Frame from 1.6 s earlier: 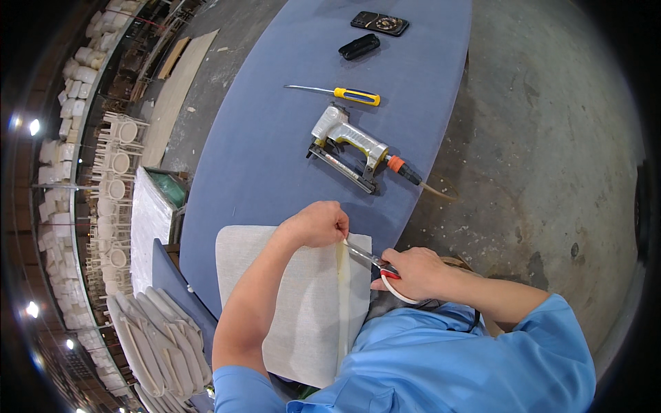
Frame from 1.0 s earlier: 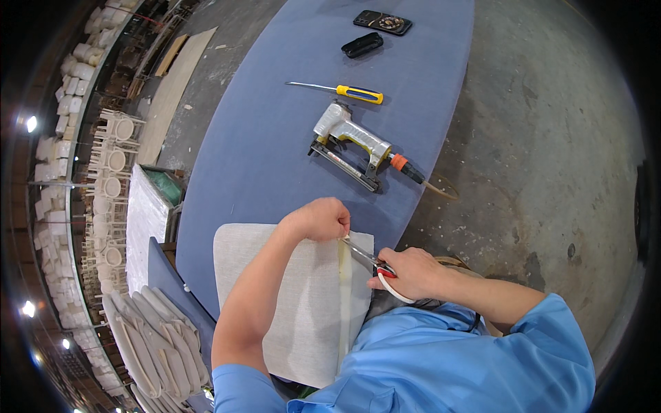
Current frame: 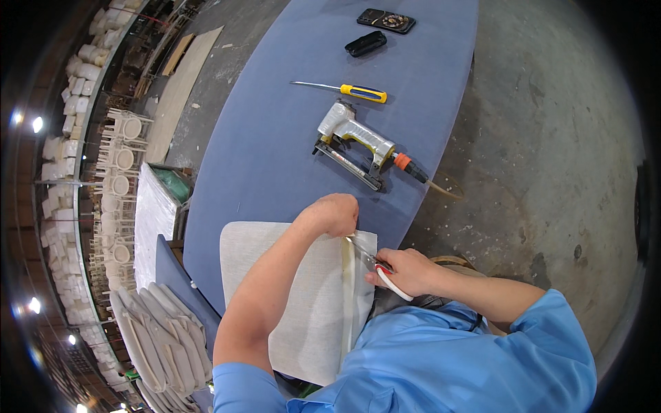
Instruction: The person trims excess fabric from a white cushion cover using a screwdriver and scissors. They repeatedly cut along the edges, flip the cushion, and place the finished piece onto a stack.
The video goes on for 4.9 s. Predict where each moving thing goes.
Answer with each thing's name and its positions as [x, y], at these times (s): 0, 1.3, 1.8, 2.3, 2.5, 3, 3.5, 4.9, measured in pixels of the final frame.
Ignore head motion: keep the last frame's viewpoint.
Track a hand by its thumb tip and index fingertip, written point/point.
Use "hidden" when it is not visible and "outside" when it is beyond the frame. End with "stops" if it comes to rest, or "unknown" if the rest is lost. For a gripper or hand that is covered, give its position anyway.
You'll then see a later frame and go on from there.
white upholstered cushion: [301, 300] [299, 301] [298, 295] [292, 296] [292, 296] [292, 296] [292, 296] [214, 362]
red and white handled scissors: [377, 265] [387, 266] [405, 257] [374, 236] [328, 266] [318, 227] [281, 144] [272, 187]
left hand: [345, 229]/[346, 228] [336, 227]/[338, 227] [362, 245]/[358, 240] [272, 369]/[275, 365] [295, 409]/[296, 408] [306, 397]/[302, 391] [327, 411]/[320, 411] [189, 409]/[182, 387]
right hand: [365, 279]/[382, 269] [372, 279]/[388, 275] [398, 270]/[402, 269] [359, 250]/[356, 237] [317, 287]/[318, 271] [303, 254]/[299, 226] [280, 163]/[274, 143] [277, 345]/[229, 306]

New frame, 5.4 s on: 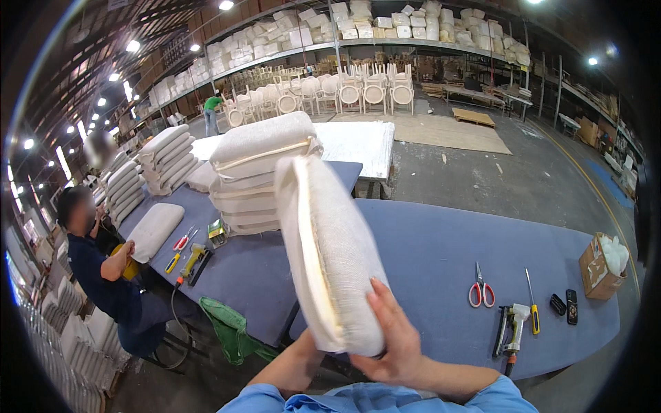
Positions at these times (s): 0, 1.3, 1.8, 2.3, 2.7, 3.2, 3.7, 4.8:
white upholstered cushion: [330, 256] [363, 279] [361, 269] [350, 266] [349, 278] [356, 277] [360, 260] [357, 258]
red and white handled scissors: [480, 286] [480, 286] [480, 286] [480, 286] [480, 286] [480, 286] [482, 286] [353, 287]
left hand: [334, 280]/[351, 269] [338, 315]/[331, 286] [354, 315]/[344, 283] [351, 309]/[336, 279] [357, 311]/[348, 279] [334, 316]/[326, 285] [298, 313]/[290, 288] [298, 311]/[292, 306]
right hand: [356, 350]/[368, 295] [303, 284]/[294, 286] [323, 274]/[322, 270] [324, 290]/[288, 292] [298, 268]/[290, 262] [363, 213]/[349, 197] [476, 296]/[488, 289] [387, 282]/[368, 279]

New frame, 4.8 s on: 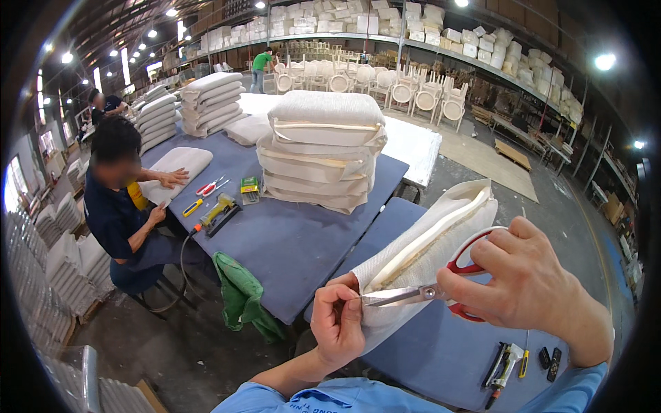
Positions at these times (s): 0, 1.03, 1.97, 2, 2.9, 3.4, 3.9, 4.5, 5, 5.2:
white upholstered cushion: [423, 260] [414, 249] [423, 255] [423, 255] [424, 267] [406, 296] [429, 267] [443, 277] [448, 270] [467, 259]
red and white handled scissors: [439, 289] [419, 273] [434, 286] [435, 285] [477, 338] stops
left hand: [355, 299]/[350, 293] [357, 292]/[353, 288] [361, 296]/[356, 294] [360, 296]/[355, 295] [369, 302]/[368, 298] [236, 302]/[237, 315] [397, 326]/[396, 290] [404, 305]/[403, 273] [427, 275]/[416, 246] [436, 262]/[428, 231]
right hand: [465, 290]/[457, 284] [462, 267]/[433, 266] [476, 281]/[458, 273] [476, 282]/[459, 272] [484, 266]/[493, 231] [445, 266]/[438, 243] [433, 273]/[432, 243] [419, 277]/[419, 258] [429, 227]/[430, 224] [448, 215]/[445, 208]

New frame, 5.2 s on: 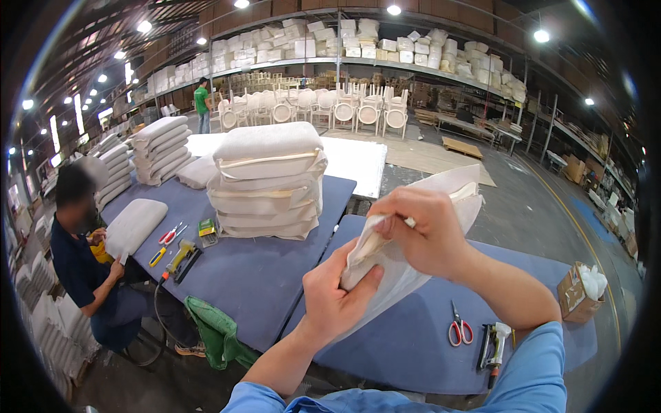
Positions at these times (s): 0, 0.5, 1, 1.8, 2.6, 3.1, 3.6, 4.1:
white upholstered cushion: [408, 258] [416, 244] [408, 276] [423, 248] [404, 233] [392, 228] [395, 232] [400, 243]
left hand: [380, 267]/[366, 241] [383, 288]/[375, 263] [400, 327]/[404, 295] [383, 294]/[385, 270] [368, 279]/[372, 264] [354, 280]/[360, 255] [354, 286]/[362, 258] [358, 296]/[368, 264]
right hand: [379, 222]/[375, 217] [458, 247]/[421, 309] [404, 278]/[410, 351] [387, 247]/[405, 292] [352, 235]/[385, 273] [357, 241]/[377, 277] [372, 246]/[371, 274] [389, 261]/[373, 282]

